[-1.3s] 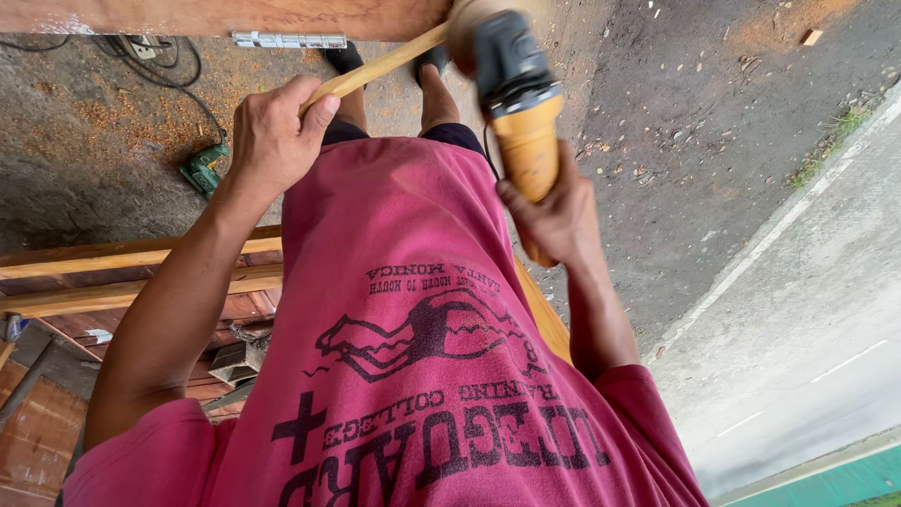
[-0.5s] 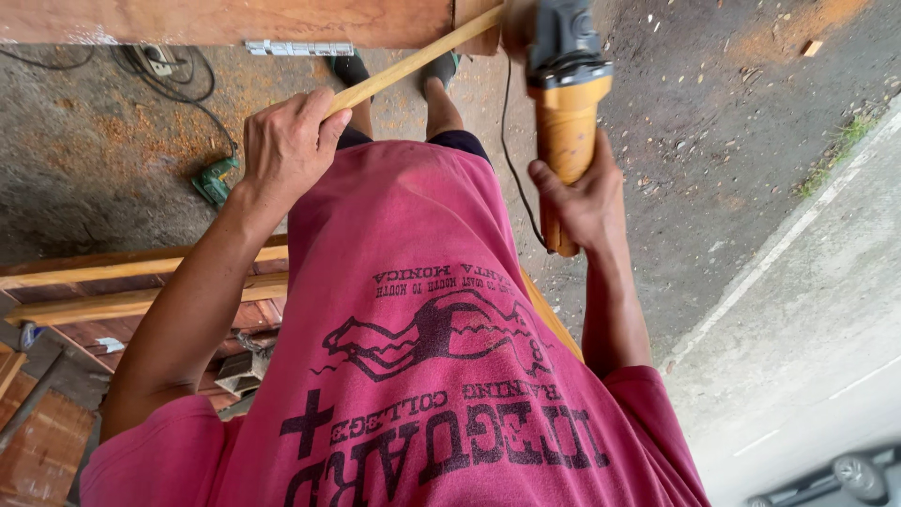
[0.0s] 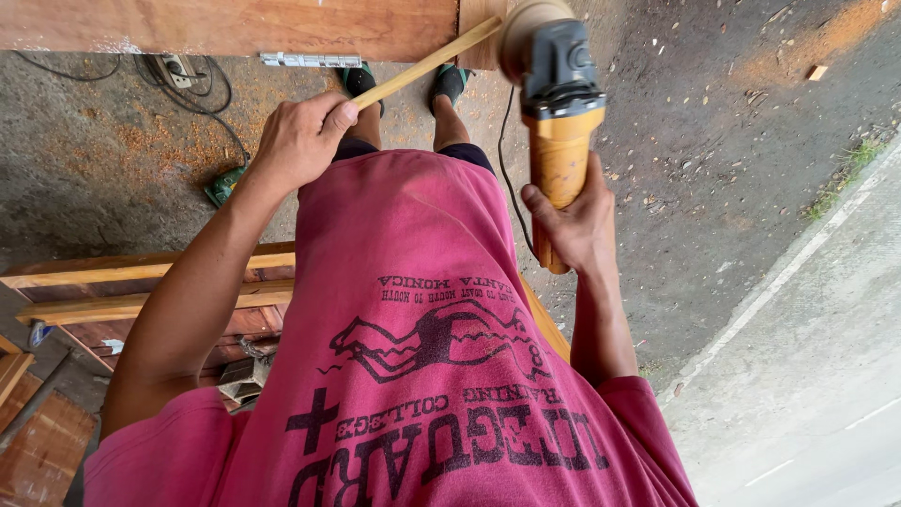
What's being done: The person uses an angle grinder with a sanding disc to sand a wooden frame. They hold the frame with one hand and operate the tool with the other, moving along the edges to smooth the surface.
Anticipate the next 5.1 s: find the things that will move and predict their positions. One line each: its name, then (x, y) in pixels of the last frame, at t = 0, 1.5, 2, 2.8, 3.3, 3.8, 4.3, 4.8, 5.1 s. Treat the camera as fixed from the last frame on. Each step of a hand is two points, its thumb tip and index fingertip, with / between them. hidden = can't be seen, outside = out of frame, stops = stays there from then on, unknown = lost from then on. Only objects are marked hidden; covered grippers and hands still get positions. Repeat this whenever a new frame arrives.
yellow angle grinder: (562, 127) (560, 121) (608, 107) (539, 116) (500, 133) (588, 111) (564, 123) (561, 132) (564, 122)
thin wooden strip: (411, 75) (404, 88) (408, 86) (398, 89) (403, 88) (424, 73) (445, 52) (472, 64) (451, 61)
left hand: (356, 104)/(349, 115) (353, 114)/(343, 144) (351, 115)/(348, 143) (346, 104)/(353, 148) (348, 101)/(353, 142) (378, 111)/(370, 84) (398, 99)/(396, 68) (434, 98)/(430, 75) (401, 104)/(394, 86)
right hand: (525, 188)/(562, 156) (522, 185)/(564, 147) (559, 165)/(600, 141) (515, 183)/(553, 143) (495, 200)/(530, 152) (542, 176)/(582, 142) (527, 193)/(562, 156) (531, 203)/(568, 160) (532, 188)/(568, 156)

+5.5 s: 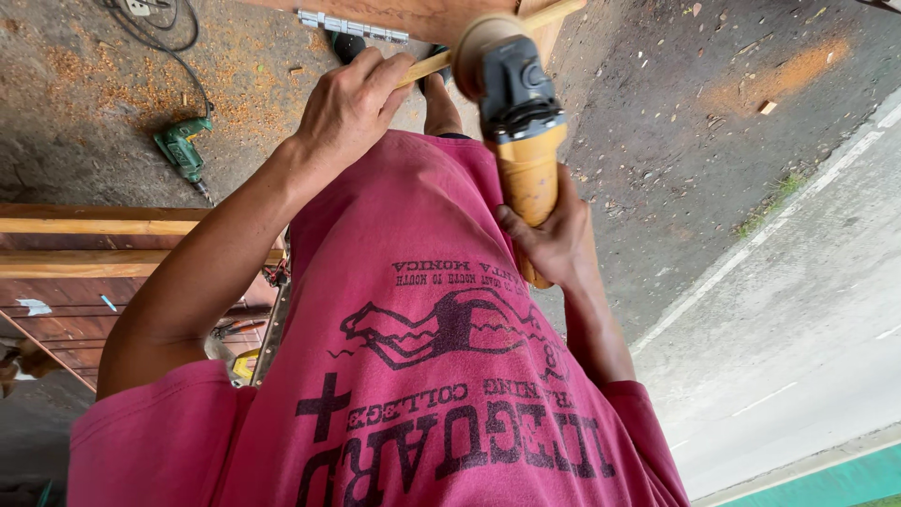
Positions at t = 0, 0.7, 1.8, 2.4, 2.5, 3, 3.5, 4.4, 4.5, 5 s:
yellow angle grinder: (524, 141) (530, 132) (462, 142) (581, 111) (547, 121) (549, 112) (528, 102) (533, 139) (525, 143) (558, 128)
thin wooden strip: (448, 59) (413, 55) (382, 74) (422, 46) (413, 48) (399, 53) (394, 45) (416, 63) (424, 65) (434, 67)
left hand: (404, 86)/(404, 59) (377, 90)/(371, 74) (364, 84)/(373, 101) (356, 88)/(365, 106) (349, 85)/(354, 113) (337, 86)/(331, 118) (329, 79)/(329, 100) (365, 91)/(358, 85) (376, 92)/(366, 89) (376, 97)/(361, 111)
right hand: (496, 210)/(536, 165) (500, 198)/(540, 157) (453, 214)/(489, 160) (529, 170)/(573, 139) (509, 183)/(549, 153) (507, 168)/(551, 137) (495, 169)/(536, 134) (499, 196)/(535, 169) (497, 203)/(533, 166) (520, 184)/(561, 157)

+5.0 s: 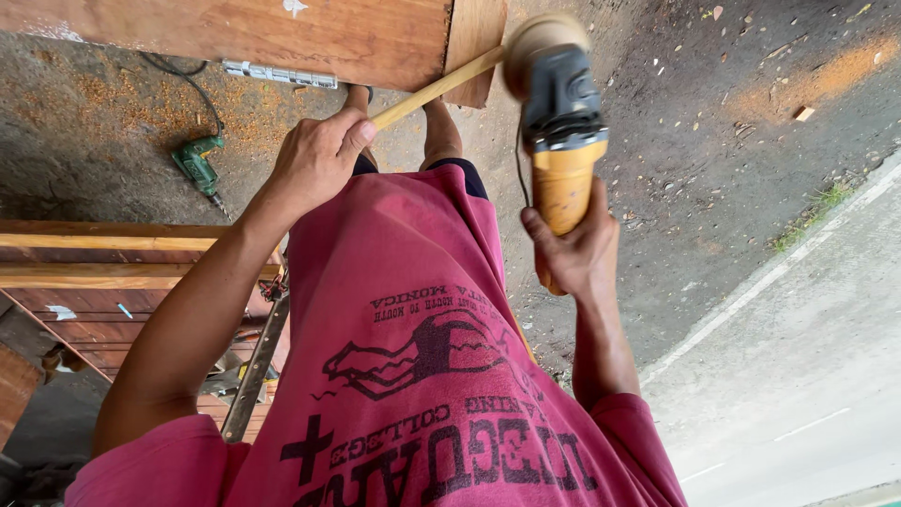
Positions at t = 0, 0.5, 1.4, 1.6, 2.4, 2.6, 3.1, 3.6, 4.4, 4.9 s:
yellow angle grinder: (565, 152) (527, 165) (563, 164) (509, 174) (492, 167) (552, 142) (517, 156) (507, 161) (648, 126) (719, 135)
thin wooden strip: (434, 90) (431, 93) (434, 92) (423, 99) (406, 97) (427, 85) (420, 91) (416, 90) (421, 76) outside
left hand: (373, 122)/(360, 135) (372, 129)/(361, 139) (384, 131)/(369, 98) (382, 136)/(367, 97) (366, 108)/(360, 142) (367, 108)/(363, 144) (370, 103)/(366, 134) (374, 102)/(363, 116) (387, 99)/(372, 94) (399, 38)/(424, 55)
right hand: (523, 211)/(568, 182) (504, 231)/(544, 191) (525, 221)/(565, 185) (491, 237)/(531, 188) (481, 232)/(520, 175) (520, 206)/(562, 172) (499, 220)/(539, 173) (491, 229)/(530, 181) (589, 181)/(607, 156) (681, 167)/(668, 132)

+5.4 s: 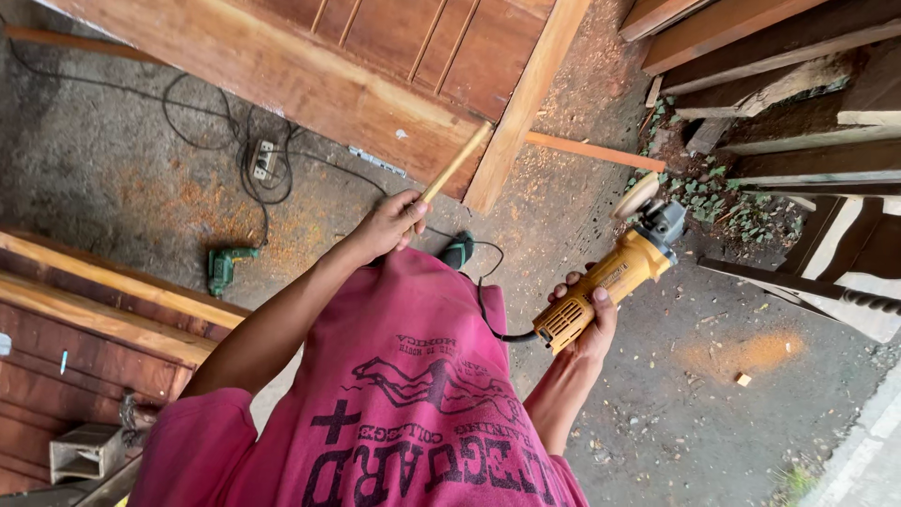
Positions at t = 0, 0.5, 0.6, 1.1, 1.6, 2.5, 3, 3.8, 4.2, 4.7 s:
yellow angle grinder: (619, 268) (587, 286) (581, 287) (513, 282) (518, 278) (553, 275) (555, 271) (519, 268) (540, 267) (515, 266)
thin wooden strip: (441, 179) (462, 211) (468, 207) (462, 215) (468, 220) (453, 218) (450, 221) (458, 209) stops
left hand: (426, 203)/(431, 213) (436, 220)/(429, 222) (440, 215)/(430, 219) (430, 230)/(417, 224) (430, 238)/(414, 233) (419, 233)/(403, 231) (411, 237)/(398, 237) (424, 225)/(410, 227) stops
right hand: (599, 289)/(592, 266) (553, 310)/(556, 300) (542, 315)/(553, 308) (481, 326)/(511, 306) (484, 324)/(517, 305) (510, 310)/(545, 294) (515, 309)/(547, 296) (492, 311)/(525, 291) (508, 308)/(537, 289) (492, 309)/(522, 288)

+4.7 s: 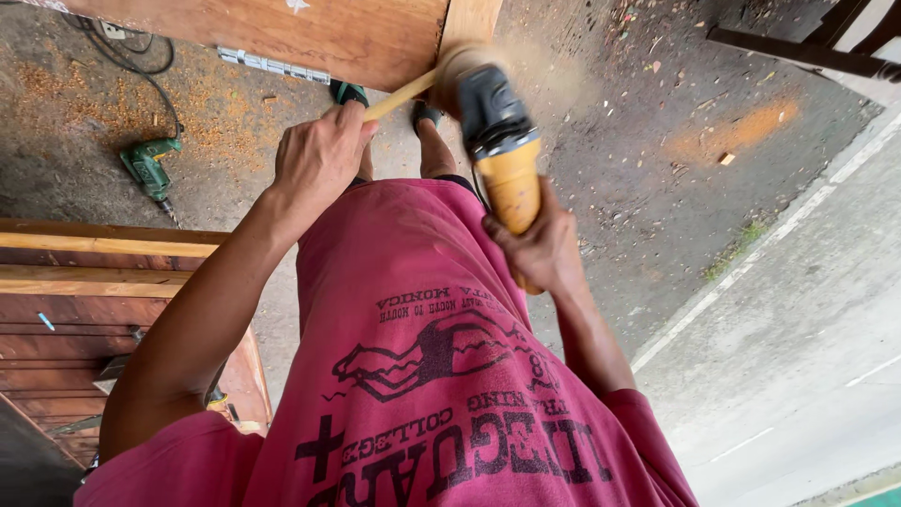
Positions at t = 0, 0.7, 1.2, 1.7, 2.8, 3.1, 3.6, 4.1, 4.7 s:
yellow angle grinder: (505, 158) (532, 150) (484, 167) (494, 166) (627, 141) (634, 154) (596, 165) (545, 169) (501, 177)
thin wooden strip: (417, 86) (421, 86) (404, 100) (405, 96) (411, 85) (423, 93) (433, 94) (451, 76) (430, 102)
left hand: (373, 126)/(351, 125) (375, 130)/(352, 126) (373, 130)/(353, 114) (371, 130)/(353, 133) (373, 96)/(380, 127) (366, 125)/(372, 106) (371, 118)/(379, 105) (392, 112)/(377, 102) (400, 124)/(384, 118)
right hand: (486, 221)/(517, 183) (502, 212)/(542, 170) (473, 234)/(504, 188) (478, 231)/(509, 181) (577, 183)/(595, 169) (587, 194)/(602, 180) (549, 213)/(567, 195) (505, 232)/(533, 202) (474, 242)/(507, 208)

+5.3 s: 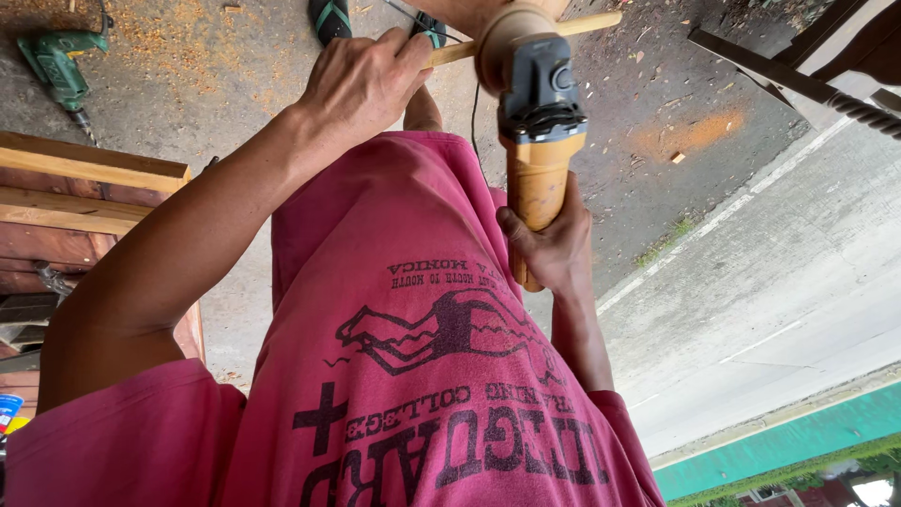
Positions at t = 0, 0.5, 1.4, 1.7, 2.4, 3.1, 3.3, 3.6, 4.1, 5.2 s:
yellow angle grinder: (539, 144) (601, 134) (647, 163) (655, 164) (586, 189) (511, 172) (492, 156) (484, 147) (505, 157) (466, 130)
thin wooden strip: (472, 49) (480, 28) outside outside (502, 38) (500, 30) (484, 30) (466, 26) (479, 26) (449, 9)
left hand: (426, 66)/(415, 49) (400, 52)/(389, 37) outside outside (436, 21)/outside (428, 19)/outside (423, 27)/(417, 1) (421, 25)/(414, 2) (423, 16)/(409, 3) outside/(393, 3)
right hand: (499, 207)/(536, 176) (550, 181)/(566, 165) (647, 173)/(635, 148) (654, 172)/(638, 149) (546, 209)/(545, 183) (447, 195)/(477, 188) (431, 190)/(472, 177) (428, 189)/(468, 176) (446, 194)/(489, 178) (415, 183)/(464, 164)

